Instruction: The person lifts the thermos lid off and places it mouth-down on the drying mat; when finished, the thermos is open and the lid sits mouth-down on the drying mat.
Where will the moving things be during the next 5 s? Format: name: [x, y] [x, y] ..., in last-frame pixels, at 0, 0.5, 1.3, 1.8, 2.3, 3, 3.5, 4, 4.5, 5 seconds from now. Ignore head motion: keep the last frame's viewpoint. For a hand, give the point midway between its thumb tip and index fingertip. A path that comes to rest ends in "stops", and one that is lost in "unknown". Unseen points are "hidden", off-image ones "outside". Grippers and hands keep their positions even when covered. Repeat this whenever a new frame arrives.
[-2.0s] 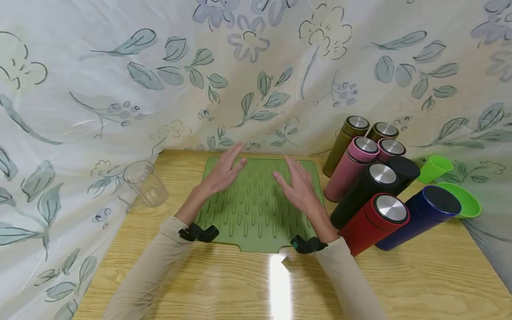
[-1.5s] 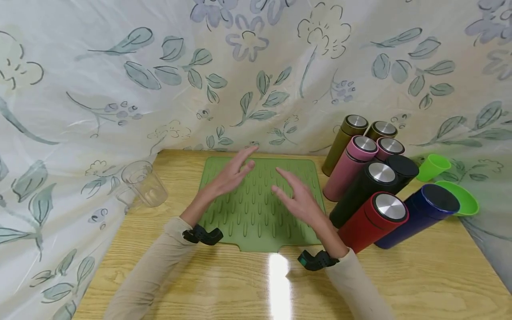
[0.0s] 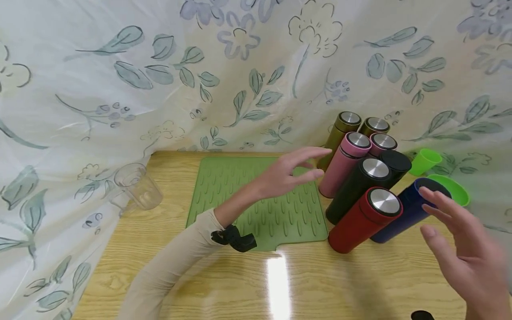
blue thermos body: [402, 216] [402, 216] [407, 215] [410, 216] [422, 222] [452, 247] [359, 244] [333, 247] [318, 246] [306, 235]
blue thermos lid with black top: [428, 194] [428, 194] [428, 194] [432, 195] [461, 197] [445, 199] [330, 210] [295, 218] [275, 219] [257, 210]
left hand: [330, 164] [410, 182] [442, 183] [445, 188] [460, 191] [423, 199] [320, 219] [283, 230] [263, 228] [252, 216]
right hand: [432, 207] [455, 218] [403, 217] [402, 217] [422, 219] [436, 243] [357, 247] [328, 250] [313, 244] [304, 230]

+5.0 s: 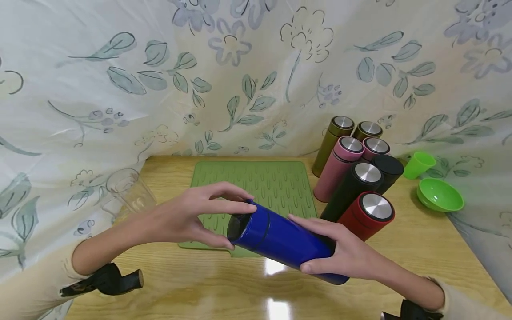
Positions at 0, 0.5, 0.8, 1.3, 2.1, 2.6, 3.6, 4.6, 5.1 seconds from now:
blue thermos body: [299, 250] [295, 233] [290, 229] [277, 214] [276, 216] [275, 213] [277, 213] [276, 212] [273, 212]
blue thermos lid with black top: [249, 226] [242, 210] [235, 202] [231, 193] [231, 204] [235, 199] [236, 199] [234, 198] [232, 197]
left hand: [245, 229] [236, 216] [230, 207] [225, 197] [229, 210] [236, 197] [231, 203] [232, 196] [229, 192]
right hand: [298, 241] [294, 224] [289, 219] [280, 210] [280, 218] [279, 215] [281, 215] [280, 215] [275, 214]

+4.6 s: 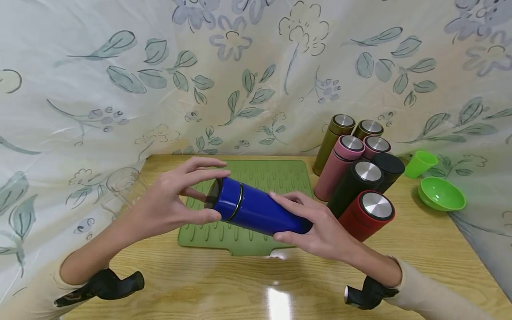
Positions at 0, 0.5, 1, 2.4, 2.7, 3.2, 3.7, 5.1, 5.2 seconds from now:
blue thermos body: [272, 213] [268, 213] [270, 215] [270, 222] stops
blue thermos lid with black top: [226, 198] [224, 197] [223, 201] [225, 209] [222, 210] [220, 210] stops
left hand: [226, 196] [223, 191] [222, 205] [223, 212] [216, 216] [216, 217] [211, 214] [214, 217] [213, 218]
right hand: [276, 216] [271, 215] [272, 217] [275, 223] [274, 226] [272, 226] stops

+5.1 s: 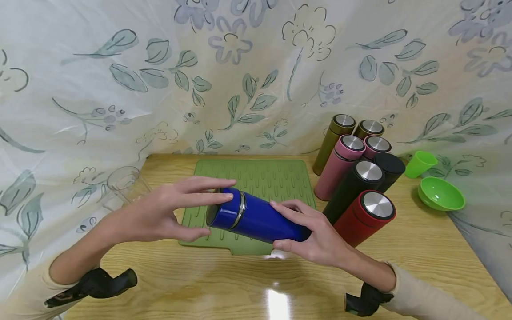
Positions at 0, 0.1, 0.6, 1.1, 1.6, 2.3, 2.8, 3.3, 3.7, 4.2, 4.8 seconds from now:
blue thermos lid with black top: [225, 209] [224, 209] [225, 201] [223, 204] [222, 207] [223, 204] [224, 202] [224, 204] [226, 203] [226, 203] [228, 197]
left hand: [222, 216] [221, 217] [223, 216] [223, 209] [222, 209] [222, 209] [222, 205] [222, 205] [223, 205] [224, 205] [228, 196]

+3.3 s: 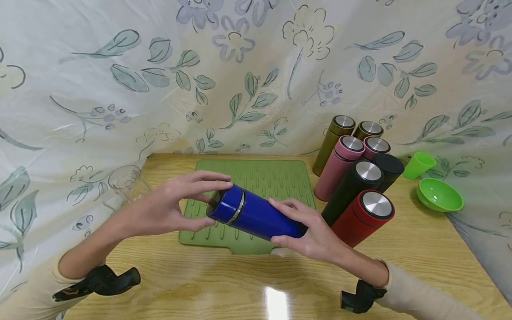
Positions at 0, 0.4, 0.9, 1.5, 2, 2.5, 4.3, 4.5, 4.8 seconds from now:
blue thermos body: [269, 219] [271, 217] [271, 217] [271, 219] [268, 222] [288, 219] hidden [466, 207] [456, 187]
blue thermos lid with black top: [225, 204] [229, 200] [231, 198] [233, 192] [223, 184] [218, 177] [214, 166] stops
left hand: [223, 205] [224, 205] [225, 205] [229, 195] [223, 182] [218, 175] [216, 164] stops
right hand: [272, 220] [273, 220] [274, 220] [275, 220] [274, 227] [287, 222] unknown

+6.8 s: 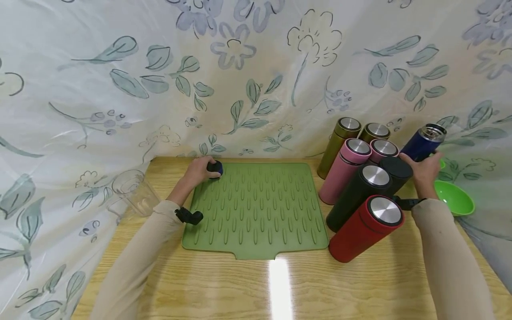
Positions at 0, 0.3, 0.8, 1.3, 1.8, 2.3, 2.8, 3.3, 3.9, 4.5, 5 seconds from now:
red thermos with steel-topped lid: [364, 228] [364, 228] [364, 228] [364, 228] [364, 230] [321, 231] [296, 231] [292, 230] [289, 233] stops
left hand: [218, 169] [218, 168] [233, 168] [291, 199] [298, 216] [295, 229] [272, 233] [269, 232] stops
right hand: [423, 150] [436, 146] [428, 211] [376, 229] [364, 233] [329, 236] [305, 235] [301, 235] [296, 237] stops

